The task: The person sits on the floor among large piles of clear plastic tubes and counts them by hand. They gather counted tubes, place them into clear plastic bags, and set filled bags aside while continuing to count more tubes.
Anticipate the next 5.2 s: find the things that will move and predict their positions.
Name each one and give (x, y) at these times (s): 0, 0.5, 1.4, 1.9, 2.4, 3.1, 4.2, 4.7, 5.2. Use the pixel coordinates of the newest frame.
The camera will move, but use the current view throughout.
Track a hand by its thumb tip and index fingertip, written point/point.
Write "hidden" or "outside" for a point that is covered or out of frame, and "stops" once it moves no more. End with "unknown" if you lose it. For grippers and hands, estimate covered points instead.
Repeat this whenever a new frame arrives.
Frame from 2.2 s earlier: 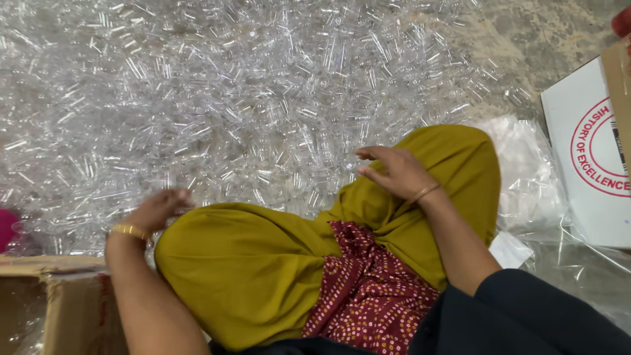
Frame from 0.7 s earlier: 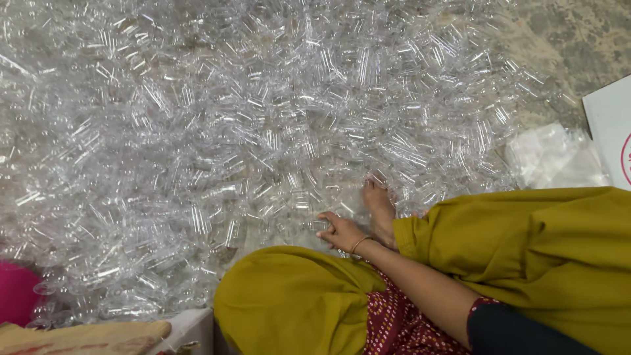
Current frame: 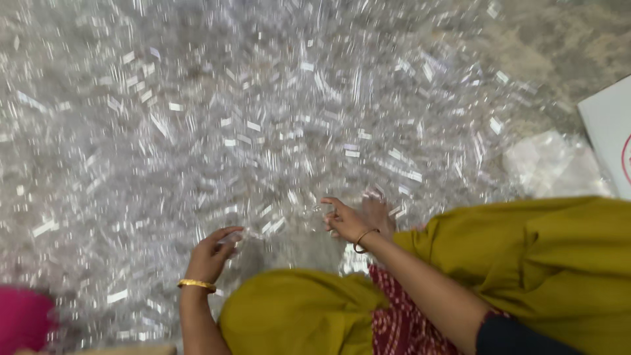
clear plastic bag: hidden hidden hidden hidden hidden hidden hidden (366, 195) (336, 235)
heap of clear plastic tubes: hidden outside (270, 51) (289, 72) (286, 72) (332, 129) (329, 118) stops
left hand: (241, 243)/(244, 230) (238, 138)/(241, 128) unknown
right hand: (328, 221)/(321, 203) (337, 92)/(338, 92) unknown

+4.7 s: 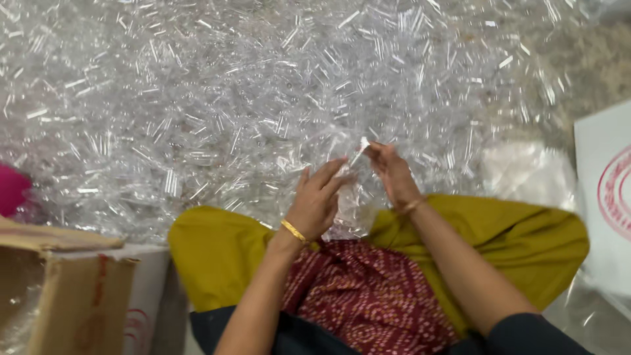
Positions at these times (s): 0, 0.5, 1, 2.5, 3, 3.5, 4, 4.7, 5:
clear plastic bag: (350, 177) (304, 221) (333, 213) (374, 187) (339, 214) (317, 200) (357, 200) (389, 212) (387, 162)
left hand: (328, 194)/(346, 172) (313, 219)/(274, 186) (313, 205)/(303, 173) (299, 211)/(273, 207) (247, 195)/(253, 176) (237, 182)/(233, 164) (349, 174)/(343, 162) (395, 172)/(437, 133) (365, 146)/(376, 125)
right hand: (384, 151)/(365, 141) (342, 229)/(338, 192) (361, 208)/(357, 178) (411, 205)/(415, 186) (444, 181)/(416, 183) (418, 202)/(411, 201) (395, 178)/(397, 178) (375, 162)/(361, 141) (359, 127)/(354, 96)

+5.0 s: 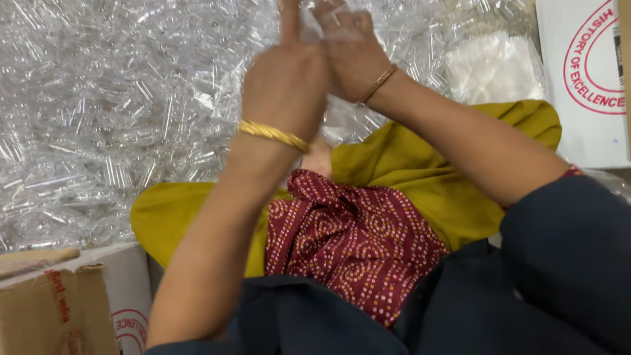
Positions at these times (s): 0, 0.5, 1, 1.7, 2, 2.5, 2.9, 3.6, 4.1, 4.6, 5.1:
clear plastic bag: (340, 84) (398, 115) (412, 170) (259, 224) (275, 189) (247, 172) stops
row of clear plastic tubes: hidden hidden hidden hidden (190, 120) (268, 91) (288, 116) (294, 131) (262, 144) (289, 159) (298, 151)
left hand: (317, 75)/(323, 47) (468, 225)/(538, 165) (262, 51)/(254, 58) (210, 78)/(192, 46) (214, 118)/(190, 93) (252, 90)/(261, 87) (239, 103)/(263, 88) (261, 124)/(271, 97) (251, 131)/(246, 115) (278, 137)/(287, 131) (291, 133)/(290, 113)
right hand: (307, 58)/(292, 19) (306, 46)/(297, 21) (270, 145)/(253, 115) (268, 239)/(247, 230) (378, 155)/(366, 152) (324, 104)/(317, 62) (310, 137)/(310, 107) (305, 159)/(322, 144) (319, 128)/(316, 121) (322, 102)/(319, 90) (320, 106)/(325, 90)

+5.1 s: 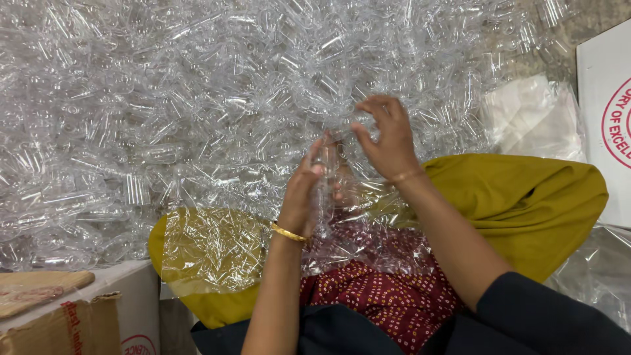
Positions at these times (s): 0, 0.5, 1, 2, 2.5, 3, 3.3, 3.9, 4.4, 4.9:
row of clear plastic tubes: (323, 182) (324, 187) (307, 190) (321, 179) (329, 165) (340, 161) (324, 161) (287, 111) (293, 117) (297, 123)
left hand: (320, 166)/(317, 141) (305, 157)/(330, 145) (293, 166)/(297, 146) (324, 180)/(306, 142) (333, 183)/(317, 143) (336, 184)/(328, 144) (319, 184)/(309, 145) (283, 124)/(277, 90) (286, 128)/(294, 103) (292, 136)/(300, 113)
right hand: (349, 137)/(355, 120) (346, 150)/(319, 130) (325, 131)/(319, 107) (380, 122)/(365, 97) (384, 111)/(384, 81) (376, 113)/(368, 100) (373, 112)/(374, 85) (341, 204)/(334, 173) (345, 184)/(341, 179) (343, 190)/(342, 193)

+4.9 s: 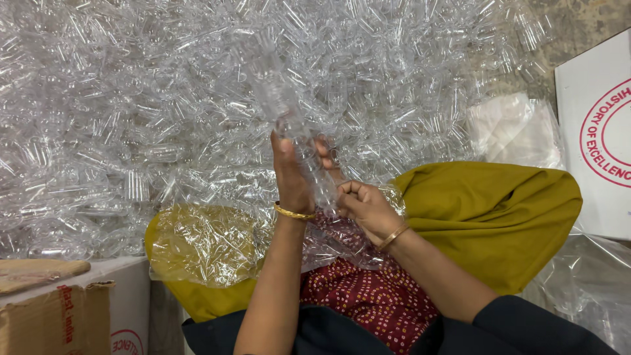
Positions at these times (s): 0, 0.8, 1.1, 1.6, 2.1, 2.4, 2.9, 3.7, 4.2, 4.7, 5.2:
clear plastic bag: (266, 239) (266, 239) (266, 239) (266, 239) (266, 239) (266, 239) (266, 239) (266, 239) (332, 208) (346, 191) (346, 181)
row of clear plastic tubes: (294, 128) (302, 136) (306, 138) (308, 140) (307, 139) (308, 141) (309, 142) (341, 130) (417, 147) (350, 212) (293, 221)
left hand: (289, 137)/(297, 118) (289, 149)/(314, 135) (292, 151)/(302, 127) (294, 148)/(307, 130) (294, 147)/(303, 128) (302, 147)/(305, 129) (299, 147)/(307, 127) (319, 146)/(331, 137) (339, 166)/(342, 163) (424, 192)/(437, 153) (476, 180)/(477, 152)
right hand: (336, 195)/(336, 198) (332, 221)/(328, 193) (332, 225)/(327, 196) (336, 223)/(331, 191) (337, 223)/(333, 192) (337, 223)/(334, 192) (338, 223)/(341, 191) (365, 198)/(374, 165) (465, 173)/(463, 142) (421, 206)/(404, 192) (373, 209)/(361, 190)

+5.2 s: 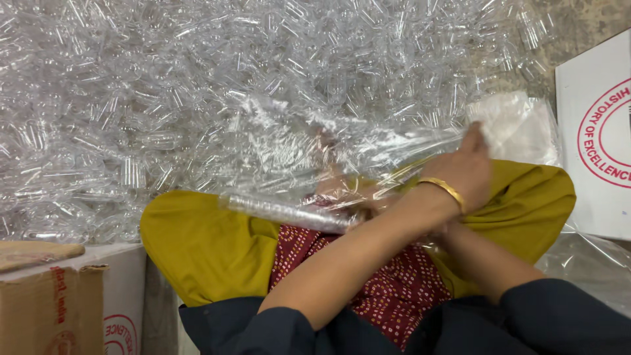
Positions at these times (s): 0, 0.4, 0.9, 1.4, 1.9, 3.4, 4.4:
clear plastic bag: (345, 173) (362, 195) (344, 195) stops
row of clear plastic tubes: (291, 214) (305, 215) stops
row of clear plastic tubes: hidden hidden (271, 106) (302, 141) (302, 147) (302, 161) (282, 114)
left hand: (475, 177)/(476, 150) (333, 97)/(329, 90) (281, 107)/(272, 89) (297, 124)/(292, 107) (295, 130)/(295, 119) (289, 132)/(301, 124) (241, 84)/(226, 68)
right hand: (371, 205)/(359, 185) (394, 186)/(382, 172) (374, 131)/(369, 120) (354, 123)/(356, 96) (306, 108)/(311, 100) (296, 115)/(290, 116) (334, 157)/(334, 151)

